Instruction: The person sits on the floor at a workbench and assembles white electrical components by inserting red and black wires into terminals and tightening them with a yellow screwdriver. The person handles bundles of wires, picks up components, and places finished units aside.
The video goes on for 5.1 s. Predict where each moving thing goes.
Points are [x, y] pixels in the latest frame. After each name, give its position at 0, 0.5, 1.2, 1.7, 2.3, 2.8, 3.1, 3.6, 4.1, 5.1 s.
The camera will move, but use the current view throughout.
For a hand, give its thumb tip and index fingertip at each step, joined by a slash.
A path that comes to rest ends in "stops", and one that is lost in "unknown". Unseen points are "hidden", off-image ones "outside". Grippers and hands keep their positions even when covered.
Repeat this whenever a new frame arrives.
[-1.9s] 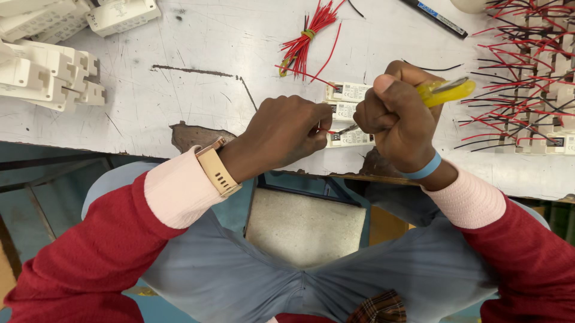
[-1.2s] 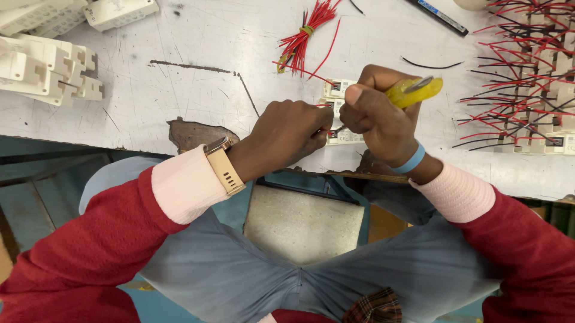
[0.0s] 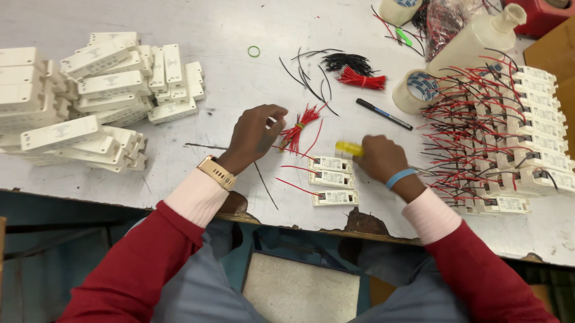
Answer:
yellow screwdriver: [356, 150] [322, 79] [361, 75] [342, 153] [347, 148] [352, 140] [368, 127] [349, 150] [375, 121] [344, 130]
short black wire: hidden hidden hidden [320, 136] [320, 134] [297, 124] [294, 127] [280, 102] [311, 149] [305, 154]
short black wire: hidden hidden hidden hidden hidden [313, 128] [323, 109] [332, 131] [340, 150] [340, 150]
left hand: [283, 123]/[284, 113] [284, 116]/[286, 107] [298, 106]/[303, 98] [311, 118]/[319, 109] [311, 121]/[322, 115] [281, 102]/[290, 100] [288, 108]/[296, 101] [285, 104]/[296, 97] [305, 160]/[300, 158] [305, 163]/[297, 162]
right hand: [354, 160]/[368, 153] [313, 89]/[331, 81] [346, 82]/[357, 75] [328, 159]/[331, 145] [326, 150]/[329, 150] [330, 144]/[331, 146] [342, 131]/[342, 133] [334, 158]/[345, 152] [370, 103]/[372, 129] [320, 123]/[333, 143]

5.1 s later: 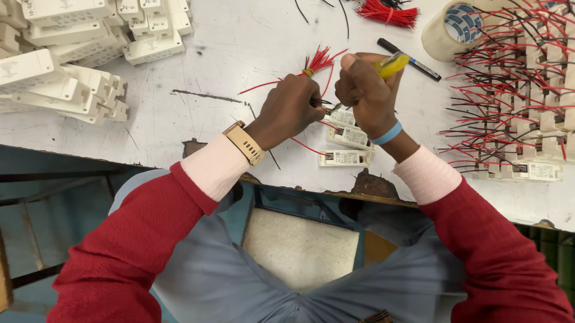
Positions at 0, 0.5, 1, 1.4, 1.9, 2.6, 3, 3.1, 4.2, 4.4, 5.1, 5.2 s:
yellow screwdriver: [382, 72] [389, 69] [472, 74] [420, 86] [407, 79] [416, 77] [417, 77] [416, 77] [371, 157] [363, 163] [364, 142] [367, 139]
white electrical component: [349, 137] [349, 137] [349, 137] [349, 137] [349, 137] [349, 137] [349, 137] [349, 137] [349, 137] [361, 129] [369, 113] [364, 113]
white electrical component: [345, 159] [345, 159] [345, 159] [345, 159] [345, 159] [345, 159] [345, 159] [345, 159] [344, 162] [344, 161] [344, 135] [344, 135]
short black wire: [323, 102] hidden hidden hidden hidden hidden hidden hidden [333, 82] [325, 111] [348, 122] [346, 127]
short black wire: hidden hidden hidden [319, 95] [348, 68] [330, 119] [332, 118] [332, 120] hidden hidden hidden hidden
left hand: [322, 113]/[312, 111] [330, 110]/[325, 107] [317, 79]/[318, 74] [325, 121]/[322, 120] [345, 75]/[341, 70] [336, 125]/[338, 119] [335, 126]/[335, 120] [335, 126]/[336, 121] [342, 95]/[335, 70] [338, 66]/[334, 34] [347, 128]/[347, 119] [337, 129]/[338, 122]
right hand: [352, 60]/[365, 90] [362, 50]/[372, 78] [456, 46]/[441, 91] [394, 63]/[399, 97] [371, 66]/[380, 98] [386, 60]/[396, 95] [384, 62]/[396, 94] [382, 62]/[394, 94] [359, 164]/[370, 148] [358, 173]/[360, 147] [355, 152]/[354, 125] [354, 152]/[358, 126]

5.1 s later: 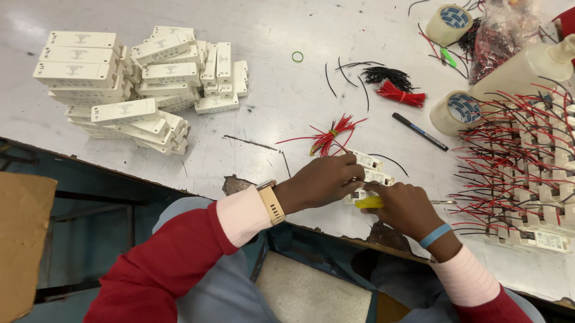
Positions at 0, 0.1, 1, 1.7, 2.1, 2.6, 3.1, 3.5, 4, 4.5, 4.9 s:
yellow screwdriver: [375, 203] [377, 201] [391, 195] [413, 180] [427, 163] [409, 167] [396, 171] [405, 165] [426, 179] [419, 187] [414, 194]
short black wire: [361, 181] [359, 185] [359, 183] [354, 190] [352, 193] [347, 191] [349, 190] [350, 187] [322, 185] stops
left hand: [360, 186]/[360, 179] [352, 187]/[352, 181] [355, 188]/[352, 182] [352, 178]/[348, 176] [345, 191]/[340, 190] [343, 191]/[337, 188] [343, 192]/[337, 188] [346, 188]/[342, 185] [314, 188]/[317, 173] [308, 181]/[300, 174] [300, 179]/[290, 183]
right hand: [366, 211]/[366, 188] [366, 210]/[369, 189] [369, 191]/[374, 185] [381, 169]/[389, 175] [448, 149]/[415, 175] [400, 151]/[386, 182] [373, 157]/[372, 181] [387, 149]/[379, 171] [421, 180]/[432, 172] unknown

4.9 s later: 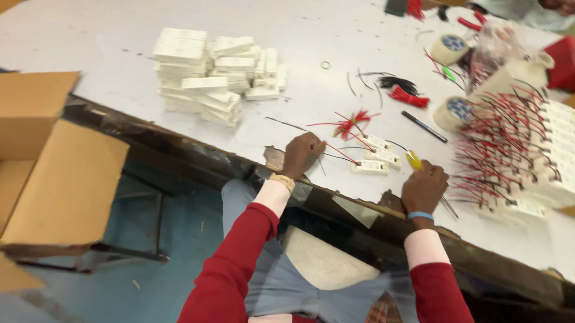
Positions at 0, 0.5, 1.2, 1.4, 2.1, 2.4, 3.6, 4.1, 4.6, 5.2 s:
yellow screwdriver: [418, 165] [421, 163] [418, 161] [418, 160] [419, 161] [419, 162] [420, 163] [426, 175] stops
white electrical component: [384, 157] [384, 157] [384, 157] [384, 157] [384, 157] [384, 157] [384, 157] [381, 150] [373, 153] hidden
white electrical component: [370, 167] [370, 167] [370, 167] [370, 167] [370, 167] [370, 167] [370, 167] [370, 167] [372, 161] outside
left hand: [326, 144]/[318, 149] [327, 140]/[318, 146] [324, 140]/[318, 148] [325, 139]/[319, 146] [326, 138]/[321, 144] [327, 138]/[321, 145] [324, 140]/[319, 146] [321, 145]/[319, 147] [323, 145]/[317, 149] [337, 147]/[332, 156]
right hand: [416, 176]/[422, 164] [419, 171]/[426, 158] [418, 171]/[425, 157] [419, 170]/[426, 157] [420, 169]/[427, 155] [419, 169]/[427, 156] [419, 172]/[426, 157] [380, 166]/[392, 149] [359, 167]/[374, 126] outside

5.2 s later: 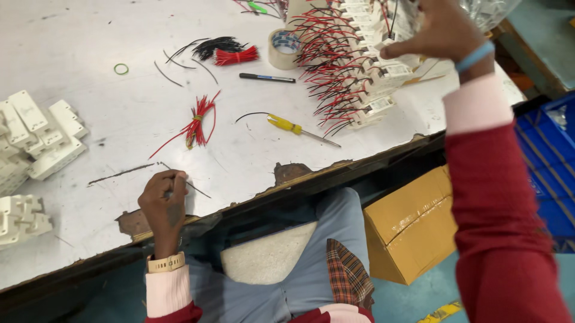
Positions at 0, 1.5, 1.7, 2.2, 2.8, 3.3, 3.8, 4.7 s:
left hand: [182, 176]/[184, 189] [170, 175]/[167, 196] [165, 175]/[162, 189] [169, 179]/[164, 192] [162, 196]/[163, 199] [154, 248]/[161, 253] outside outside
right hand: [382, 56]/outside [382, 89]/[357, 47] [380, 87]/[356, 44] [378, 87]/[358, 44] [372, 238]/[365, 221] [186, 199]/[169, 192] [227, 171]/[221, 167] [228, 171]/[223, 166]

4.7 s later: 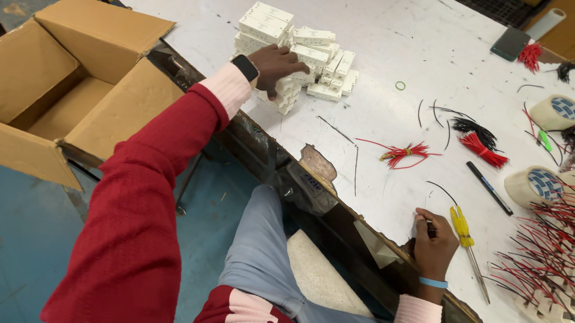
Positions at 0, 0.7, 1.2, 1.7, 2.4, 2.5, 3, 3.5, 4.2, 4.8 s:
white electrical component: hidden hidden hidden [415, 161] [459, 209] [458, 209] [455, 208] [455, 207] [444, 199] [447, 209]
white electrical component: hidden hidden hidden [408, 160] [442, 200] [434, 198] [427, 197] [429, 196] [434, 210] [424, 214]
white electrical component: hidden hidden hidden [399, 160] [420, 197] [408, 195] [394, 199] [398, 201] [414, 207] [414, 221]
left hand: [271, 99]/[306, 70] [290, 103]/[327, 82] unknown
right hand: [420, 216]/[419, 210] [428, 224]/[428, 218] [427, 226]/[427, 219] [442, 221]/[453, 212] [435, 219]/[475, 203] [431, 218]/[470, 202] [437, 215]/[462, 205] [441, 215]/[462, 207] [426, 222]/[443, 211] [434, 223]/[448, 211]

